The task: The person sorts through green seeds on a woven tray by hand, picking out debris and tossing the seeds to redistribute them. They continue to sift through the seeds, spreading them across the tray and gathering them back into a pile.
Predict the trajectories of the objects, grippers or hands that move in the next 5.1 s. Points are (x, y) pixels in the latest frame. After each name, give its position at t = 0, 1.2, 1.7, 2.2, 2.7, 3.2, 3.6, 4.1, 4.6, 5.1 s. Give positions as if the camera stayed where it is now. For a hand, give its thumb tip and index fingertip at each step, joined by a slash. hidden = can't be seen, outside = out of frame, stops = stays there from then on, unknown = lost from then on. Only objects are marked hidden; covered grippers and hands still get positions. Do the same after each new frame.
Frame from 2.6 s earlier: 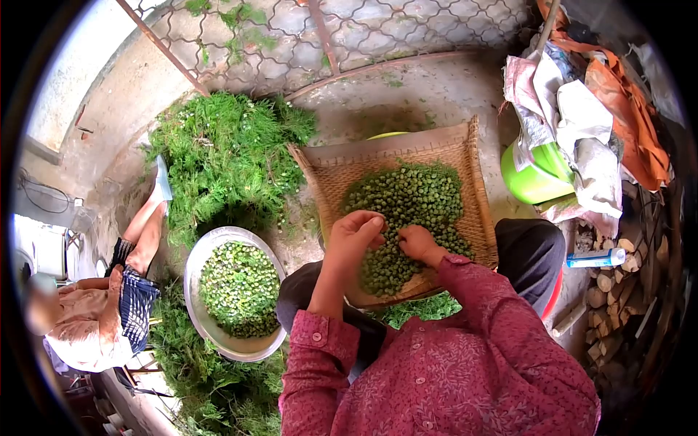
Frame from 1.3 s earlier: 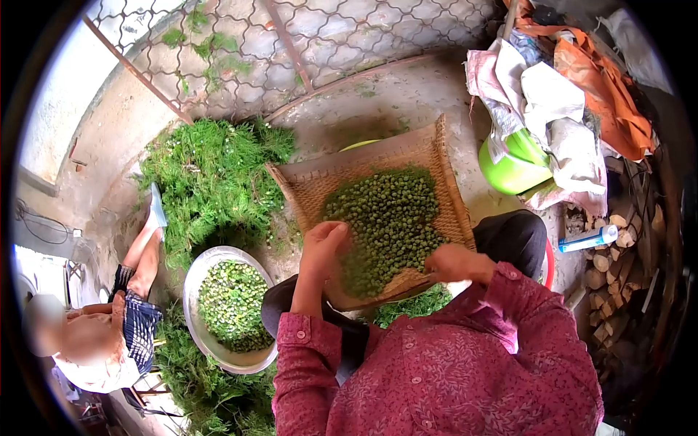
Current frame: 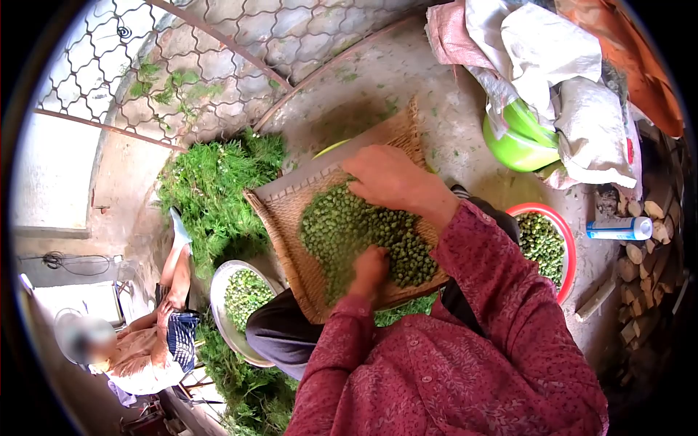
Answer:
left hand: (384, 259)/(385, 255) (418, 241)/(419, 235) (391, 238)/(391, 237) (413, 233)/(414, 230) (392, 242)/(393, 240) (376, 261)/(376, 257) (391, 328)/(393, 318) (395, 273)/(398, 260) (382, 268)/(379, 253) (355, 274)/(355, 268)

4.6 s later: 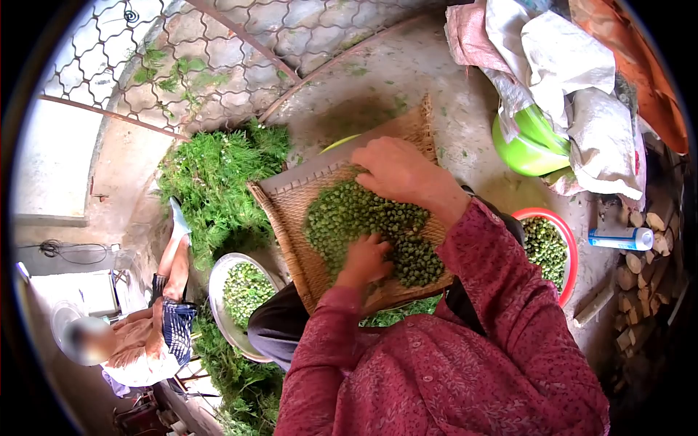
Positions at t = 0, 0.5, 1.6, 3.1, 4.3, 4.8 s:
left hand: (389, 266)/(386, 251) (361, 272)/(361, 266) (404, 229)/(404, 225) (391, 284)/(395, 279) (428, 260)/(421, 239) (372, 248)/(373, 244)

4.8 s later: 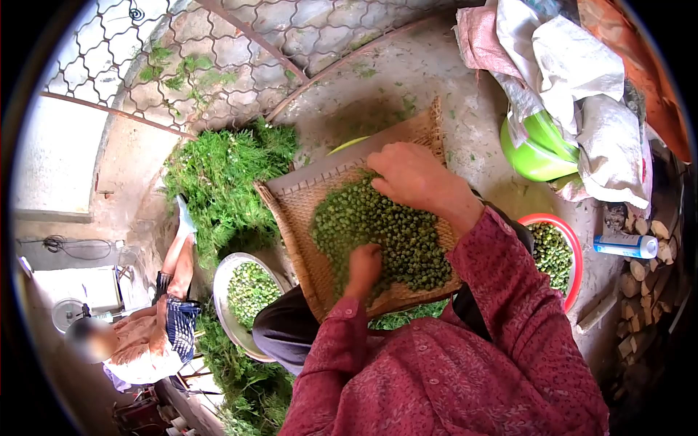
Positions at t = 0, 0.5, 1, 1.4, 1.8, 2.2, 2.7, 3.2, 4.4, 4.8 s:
left hand: (379, 252)/(380, 247) (380, 247)/(382, 245) (374, 248)/(375, 248) (371, 245)/(371, 244) (390, 247)/(387, 242) (389, 245)/(385, 243) (402, 326)/(400, 320) (393, 290)/(395, 287) (379, 251)/(382, 248) (387, 256)/(389, 254)

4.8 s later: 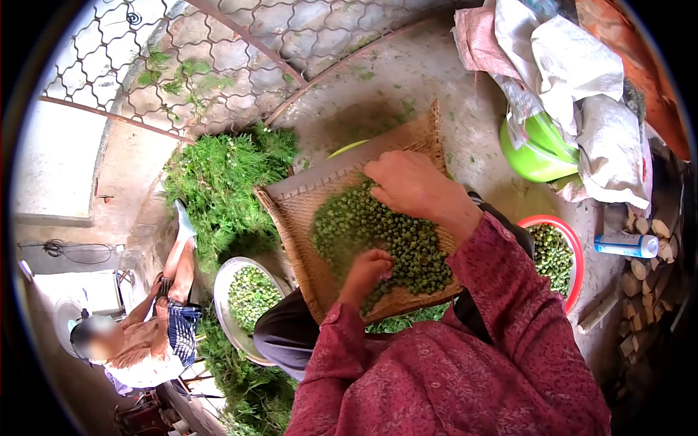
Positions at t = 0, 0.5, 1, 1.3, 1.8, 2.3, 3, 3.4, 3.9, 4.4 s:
left hand: (387, 260)/(389, 258) (421, 263)/(420, 256) (409, 287)/(411, 279) (408, 331)/(407, 321) (360, 264)/(348, 244) (396, 268)/(386, 250) (345, 267)/(332, 256) (346, 262)/(330, 252) (393, 282)/(391, 269) (340, 262)/(338, 259)

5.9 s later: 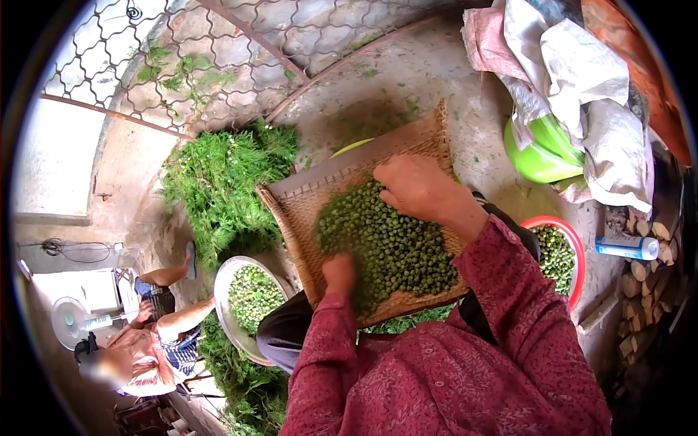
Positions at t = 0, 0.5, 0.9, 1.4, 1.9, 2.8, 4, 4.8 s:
left hand: (346, 262)/(346, 262) (349, 257)/(344, 257) (362, 252)/(362, 246) (368, 254)/(366, 251) (349, 259)/(348, 258) (378, 261)/(378, 261) (367, 253)/(367, 255) (410, 333)/(411, 322)

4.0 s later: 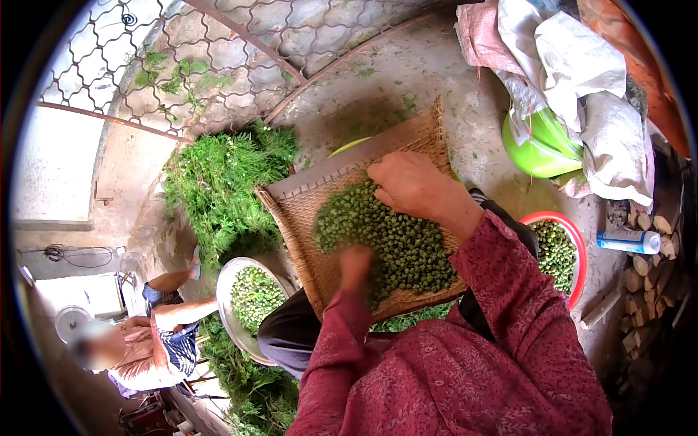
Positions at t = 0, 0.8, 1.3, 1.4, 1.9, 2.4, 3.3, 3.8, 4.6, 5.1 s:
left hand: (367, 251)/(366, 254) (410, 331)/(411, 320) (415, 272)/(414, 259) (419, 259)/(418, 242) (375, 273)/(373, 262) (363, 275)/(363, 272) (368, 259)/(365, 256) (345, 266)/(347, 266) (350, 325)/(343, 302) (237, 294)/(241, 274)
right hand: (380, 192)/(385, 181) (381, 193)/(386, 182) (381, 192)/(387, 182) (382, 192)/(386, 182) (383, 191)/(387, 181) (382, 189)/(387, 179) (382, 193)/(386, 183) (392, 192)/(394, 180) (438, 257)/(442, 238) (426, 261)/(430, 237)

